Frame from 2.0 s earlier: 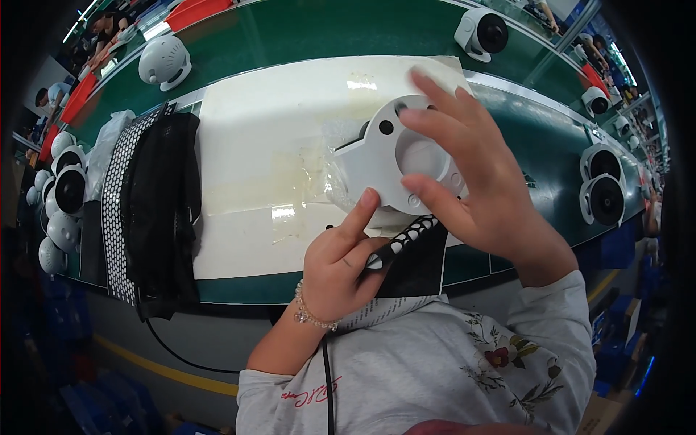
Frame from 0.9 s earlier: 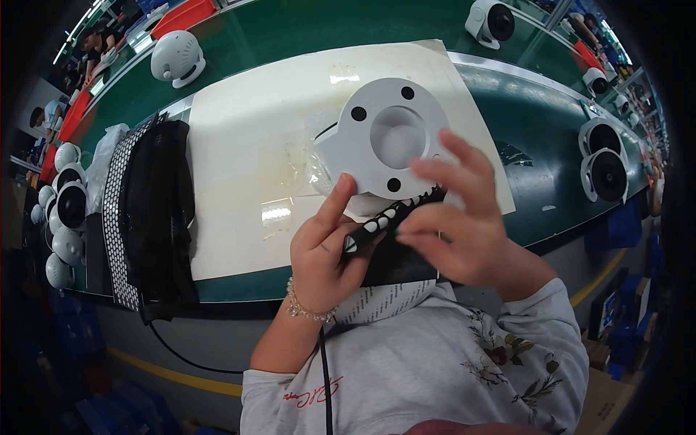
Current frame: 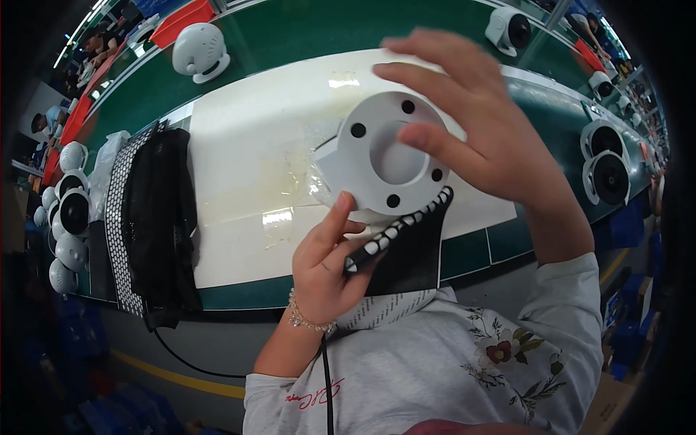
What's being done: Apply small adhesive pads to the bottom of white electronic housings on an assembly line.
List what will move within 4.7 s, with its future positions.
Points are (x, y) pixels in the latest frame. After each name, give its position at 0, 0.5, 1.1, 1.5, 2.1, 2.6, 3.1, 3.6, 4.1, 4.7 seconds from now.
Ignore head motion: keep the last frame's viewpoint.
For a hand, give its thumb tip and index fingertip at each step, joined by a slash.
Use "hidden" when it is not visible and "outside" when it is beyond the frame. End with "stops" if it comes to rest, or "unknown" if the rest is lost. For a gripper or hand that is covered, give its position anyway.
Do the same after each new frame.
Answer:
white desk fan: (383, 156) (353, 9) (408, 14) stops
white desk fan: (200, 52) (200, 52) (200, 52) (263, 32) (376, 159) (385, 154) (385, 154) (385, 154) (385, 154) (384, 161)
black adhesive pad sheet: (406, 245) (367, 251) (357, 256) (358, 256) (394, 270) (379, 265) (379, 265) (382, 266) (404, 262) (407, 254)
small round black pad: hidden hidden hidden hidden hidden hidden hidden hidden (443, 133) (425, 119)
small round black pad: hidden hidden hidden hidden hidden hidden hidden hidden (455, 100) (425, 91)
small round black pad: hidden hidden hidden hidden hidden hidden hidden (499, 223) (508, 44) hidden
left hand: (370, 248)/(360, 241) (332, 265)/(314, 262) (332, 270)/(317, 263) (331, 269)/(315, 261) (363, 281)/(354, 267) (342, 266)/(326, 249) (344, 269)/(329, 266) (349, 272)/(336, 266) (368, 260)/(352, 252) (371, 254)/(358, 242)
right hand: (415, 126)/(405, 84) (346, 26)/(351, 19) (239, 86)/(243, 69) (281, 40)/(281, 25) (439, 141)/(427, 132) (431, 246)/(445, 200) (435, 239)/(448, 232) (429, 243)/(498, 219) (461, 151)/(541, 74) (441, 118)/(474, 32)

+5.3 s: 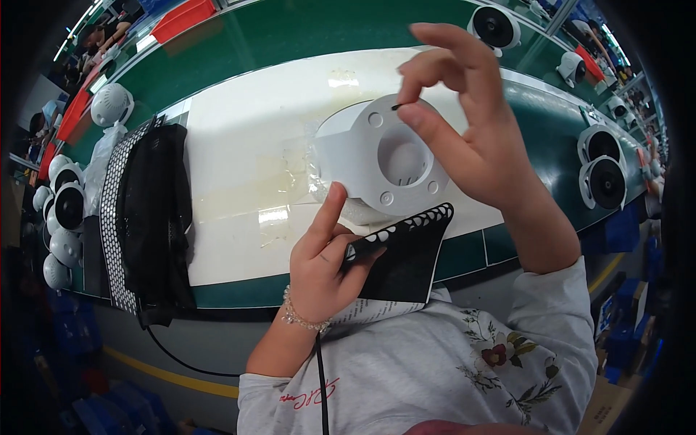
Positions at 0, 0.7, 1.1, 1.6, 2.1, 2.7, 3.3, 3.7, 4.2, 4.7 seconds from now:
white desk fan: (381, 158) (377, 154) (377, 156) (381, 155) (389, 153) (400, 154) (395, 9) (464, 11) stops
white desk fan: (602, 183) (602, 183) (602, 183) (602, 183) (602, 183) (602, 183) (602, 183) (602, 183) (605, 176) (473, 146)
black adhesive pad sheet: (405, 256) (400, 258) (396, 262) (397, 260) (405, 252) (420, 251) (416, 260) (398, 260) (390, 260) (407, 264)
small round black pad: (397, 107) (377, 115) (377, 115) (377, 115) (377, 115) (377, 115) hidden hidden hidden hidden
left hand: (367, 247)/(355, 237) (370, 246)/(360, 235) (369, 244)/(363, 220) (372, 248)/(362, 241) (379, 245)/(370, 232) (387, 250)/(379, 239) (369, 281)/(380, 260) (354, 273)/(351, 261) (351, 262)/(340, 252) (372, 265)/(369, 255)
right hand: (413, 118)/(412, 29) (406, 190)/(403, 174) (401, 214)/(392, 189) (407, 244)/(405, 229) (439, 189)/(437, 179) (435, 121)/(429, 79) (393, 47)/(393, 44) (478, 153)/(488, 128) (574, 191)/(584, 186) (492, 123)/(473, 78)

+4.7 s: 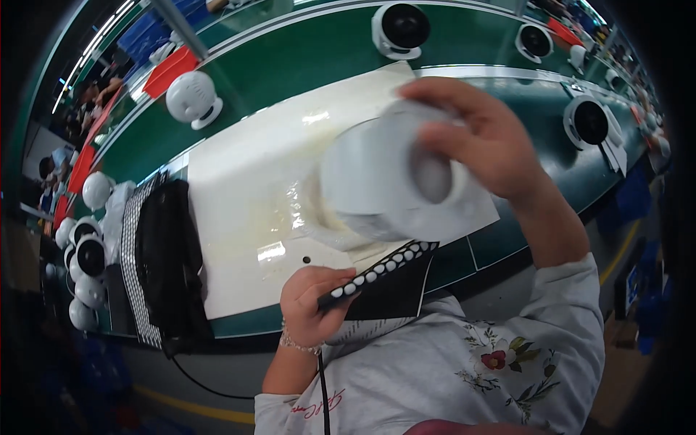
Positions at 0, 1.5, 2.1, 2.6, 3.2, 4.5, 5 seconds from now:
white desk fan: (389, 174) (321, 187) (327, 192) (331, 194) (323, 198) (334, 192) (339, 190)
black adhesive pad sheet: (386, 283) (362, 265) (374, 271) (379, 274) (377, 279) (369, 279) (359, 281)
small round black pad: hidden hidden (348, 118) (326, 140) (308, 172) (313, 164) (313, 164)
small round black pad: hidden hidden (329, 60) (331, 132) (270, 130) (337, 231) (337, 231)
left hand: (354, 287)/(347, 278) (345, 288)/(335, 274) (350, 274)/(329, 269) (353, 278)/(331, 275) (352, 280)/(332, 280) (354, 272)/(332, 271) (355, 276)/(328, 274)
right hand: (429, 139)/(406, 97) (354, 321)/(330, 319) (364, 141)/(340, 61) (375, 182)/(318, 144) (330, 168)/(282, 131) (378, 256)/(365, 234) (374, 271)/(369, 273)

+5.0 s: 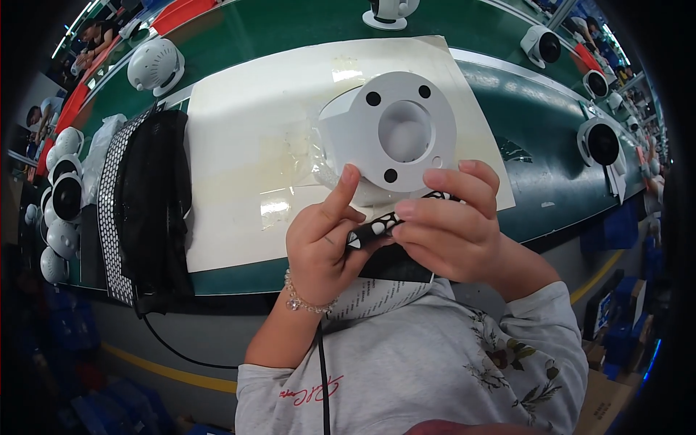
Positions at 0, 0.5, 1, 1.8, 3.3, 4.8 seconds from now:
white desk fan: (386, 136) (387, 139) (381, 140) (365, 8) stops
white desk fan: (389, 11) (389, 11) (389, 11) (450, 8) (383, 122) (382, 138)
black adhesive pad sheet: (391, 239) (406, 233) (412, 238) (415, 245) (390, 243) (409, 226)
left hand: (382, 236)/(353, 229) (381, 232)/(356, 226) (382, 245)/(361, 230) (380, 269)/(367, 245) (356, 244)/(340, 235) (371, 231)/(369, 219)
right hand: (413, 229)/(412, 229) (459, 181)/(455, 168) (394, 106)/(385, 70) (413, 33)/(424, 26) (435, 224)/(444, 185) (436, 88)/(447, 6)

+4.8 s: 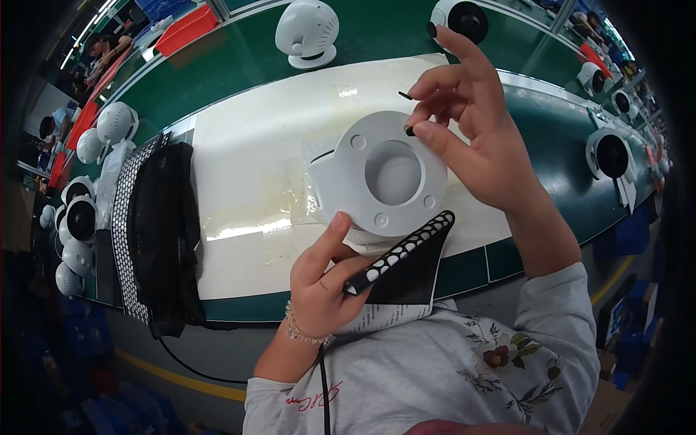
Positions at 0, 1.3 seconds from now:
small round black pad: (405, 95) (362, 147)
small round black pad: (432, 29) (348, 79)
right hand: (429, 128)/(437, 35) (386, 140)/(354, 76)

